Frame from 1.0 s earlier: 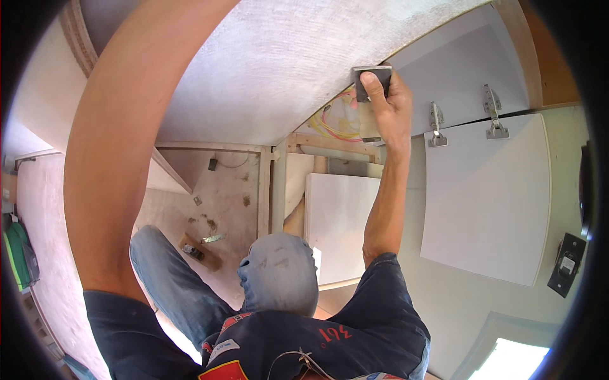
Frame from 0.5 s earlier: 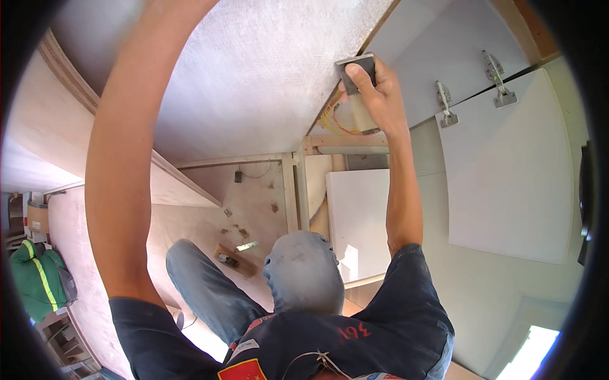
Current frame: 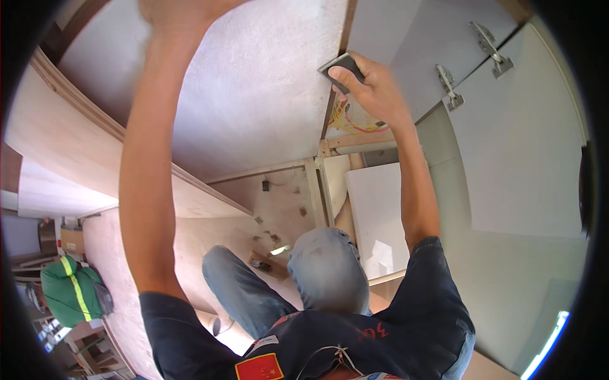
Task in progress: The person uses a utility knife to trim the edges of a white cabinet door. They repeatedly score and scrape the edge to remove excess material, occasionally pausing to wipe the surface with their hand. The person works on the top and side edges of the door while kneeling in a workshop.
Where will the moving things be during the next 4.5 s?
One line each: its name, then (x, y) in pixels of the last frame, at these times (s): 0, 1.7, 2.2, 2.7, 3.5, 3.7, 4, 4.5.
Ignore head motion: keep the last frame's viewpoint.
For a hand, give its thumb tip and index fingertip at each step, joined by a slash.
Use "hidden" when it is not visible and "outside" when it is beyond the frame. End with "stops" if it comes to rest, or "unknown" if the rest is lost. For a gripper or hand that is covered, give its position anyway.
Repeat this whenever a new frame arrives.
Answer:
dark sanding pad with beige backing: (343, 72) (279, 216) (281, 217) hidden hidden hidden hidden hidden
small black sandpaper piece: (265, 185) (265, 185) (265, 185) (291, 182) (339, 115) (337, 117) (331, 114) (335, 110)
right hand: (338, 67)/(341, 76) (272, 214)/(276, 217) (272, 190)/(282, 188) (298, 180)/(299, 179) (339, 113)/(345, 109) (342, 115)/(347, 110) (326, 112)/(342, 109) (323, 107)/(345, 108)

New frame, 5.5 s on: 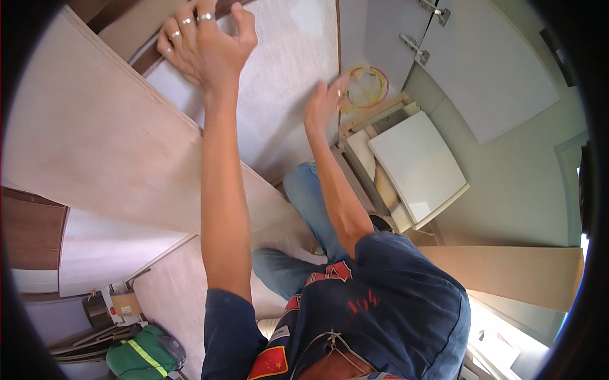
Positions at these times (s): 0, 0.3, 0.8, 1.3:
right hand: (320, 78)/(346, 71) (317, 66)/(346, 57) (314, 57)/(343, 43) (314, 63)/(343, 45)

